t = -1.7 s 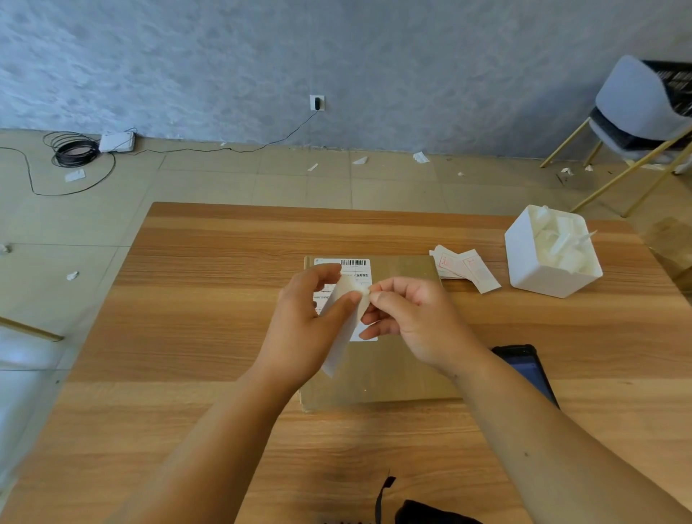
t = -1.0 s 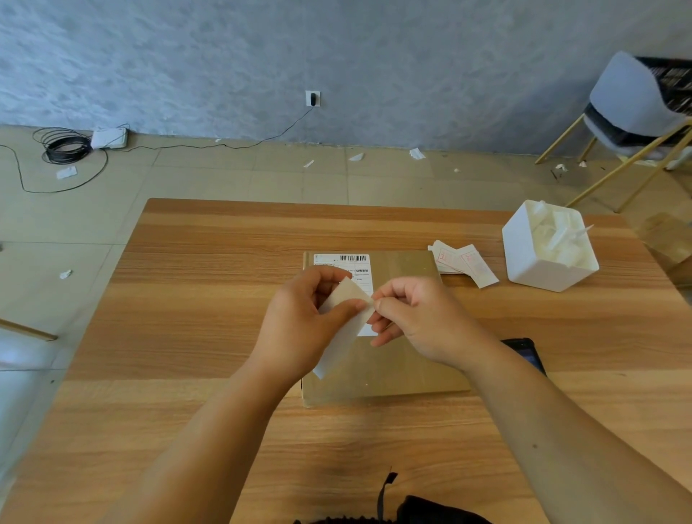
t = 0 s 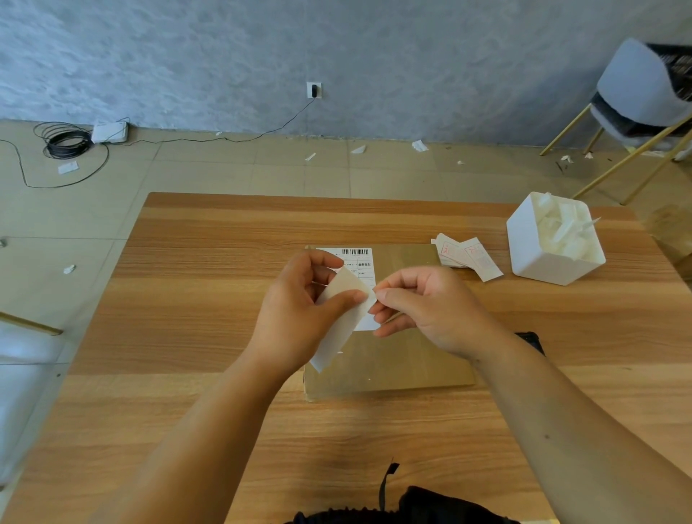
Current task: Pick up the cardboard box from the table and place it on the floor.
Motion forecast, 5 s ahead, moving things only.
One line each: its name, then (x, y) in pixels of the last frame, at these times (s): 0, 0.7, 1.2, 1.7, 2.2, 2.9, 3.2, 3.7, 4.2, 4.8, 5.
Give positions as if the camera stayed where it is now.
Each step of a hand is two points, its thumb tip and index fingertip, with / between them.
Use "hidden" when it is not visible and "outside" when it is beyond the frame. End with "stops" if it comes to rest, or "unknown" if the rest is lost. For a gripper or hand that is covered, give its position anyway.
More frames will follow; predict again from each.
white sticker with red print: (343, 319) (362, 304) (367, 310) (381, 309) (382, 287) (380, 284) (377, 285) (415, 281) (545, 286) (649, 266) (656, 264)
sticker backing paper: (343, 319) (361, 304) (366, 310) (379, 309) (379, 287) (377, 284) (366, 286) (402, 287) (492, 272) (584, 192) (570, 204)
left hand: (364, 291)/(343, 262) (360, 286)/(368, 288) (363, 287)/(376, 285) (370, 291)/(371, 287) (366, 293)/(370, 294) (365, 297)/(369, 301) (351, 292)/(357, 296) (397, 283)/(398, 292) (466, 263)/(470, 267) (585, 192)/(587, 192) (576, 200)/(577, 203)
right hand: (376, 294)/(371, 302) (373, 279)/(368, 284) (374, 284)/(369, 292) (379, 287)/(371, 295) (372, 289)/(365, 293) (373, 294)/(364, 300) (377, 291)/(368, 296) (412, 293)/(407, 297) (585, 293)/(577, 294) (665, 273)/(666, 273) (667, 270)/(666, 269)

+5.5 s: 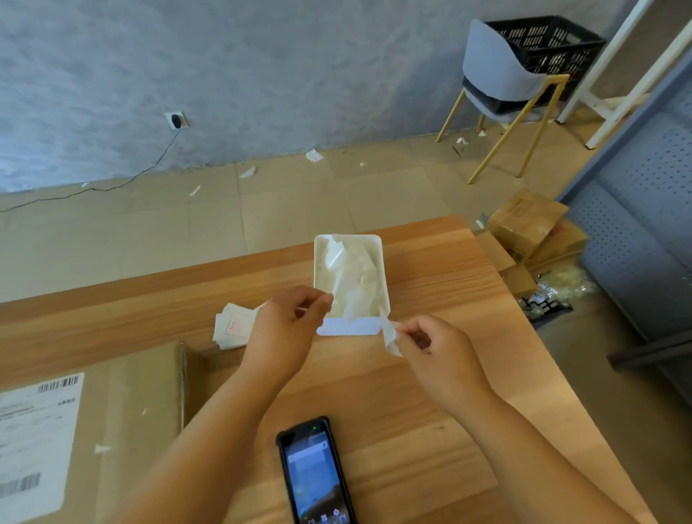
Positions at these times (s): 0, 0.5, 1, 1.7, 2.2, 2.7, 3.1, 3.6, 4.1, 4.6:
cardboard box with shipping label: (81, 438) (81, 438) (81, 438) (81, 438) (81, 438) (81, 438) (81, 438) (81, 438) (82, 490) outside
white sticker with red print: (390, 335) (271, 393) (128, 477) outside outside outside outside outside outside outside
left hand: (326, 294)/(332, 303) (245, 411)/(259, 410) (67, 501)/(71, 520) outside outside outside outside outside outside unknown
right hand: (396, 335)/(394, 342) (270, 424)/(243, 414) (168, 477)/(157, 478) outside outside outside outside/(42, 514) (119, 489)/(142, 446) (143, 437)/(168, 406) outside

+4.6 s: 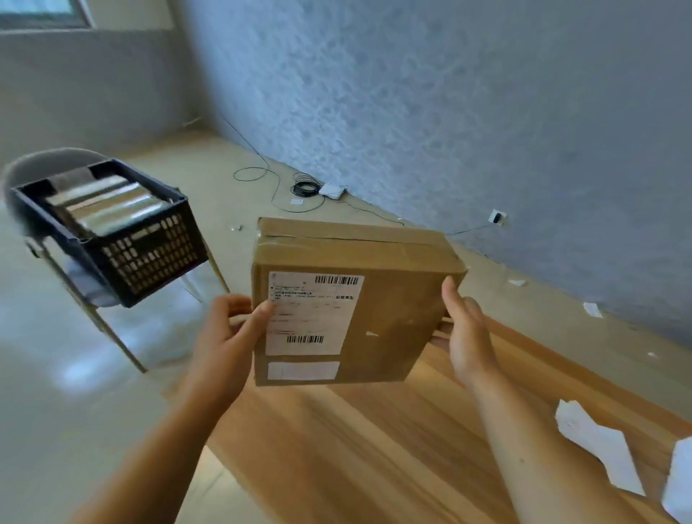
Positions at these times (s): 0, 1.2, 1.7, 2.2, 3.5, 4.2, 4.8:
cardboard box with shipping label: (351, 306) outside outside (22, 114) (45, 120) (45, 121) (50, 125)
white sticker with red print: (303, 371) outside outside (20, 143) (45, 148) stops
left hand: (269, 303)/(260, 298) outside outside outside outside/(16, 127) outside/(8, 135) (13, 138)/(16, 140)
right hand: (443, 278)/(425, 298) (64, 132)/(68, 148) (44, 95)/(51, 112) (75, 105)/(77, 114) (70, 112)/(79, 102) (73, 118)/(69, 105) (87, 134)/(79, 110)

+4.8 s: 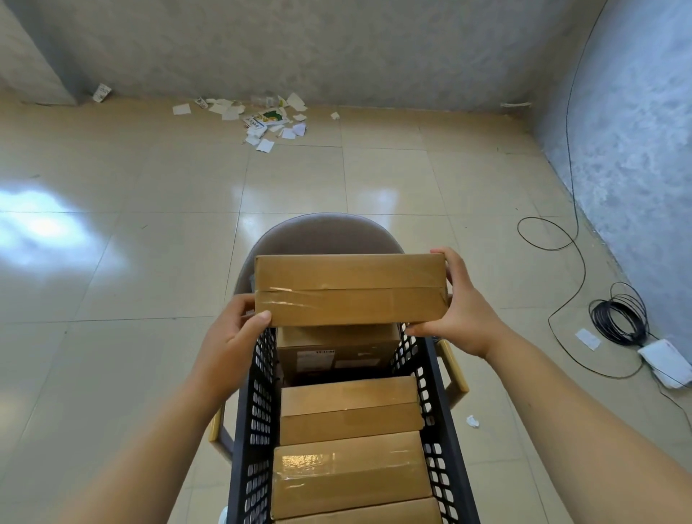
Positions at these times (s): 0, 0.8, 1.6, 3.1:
cardboard box with shipping label: (350, 291) (353, 284) (338, 274) (332, 310)
left hand: (268, 311)/(274, 302) (285, 327)/(282, 310) (322, 391)/(301, 356) (294, 334)/(287, 331)
right hand: (403, 331)/(426, 251) (401, 317)/(432, 251) (390, 297)/(409, 226) (378, 324)/(388, 302)

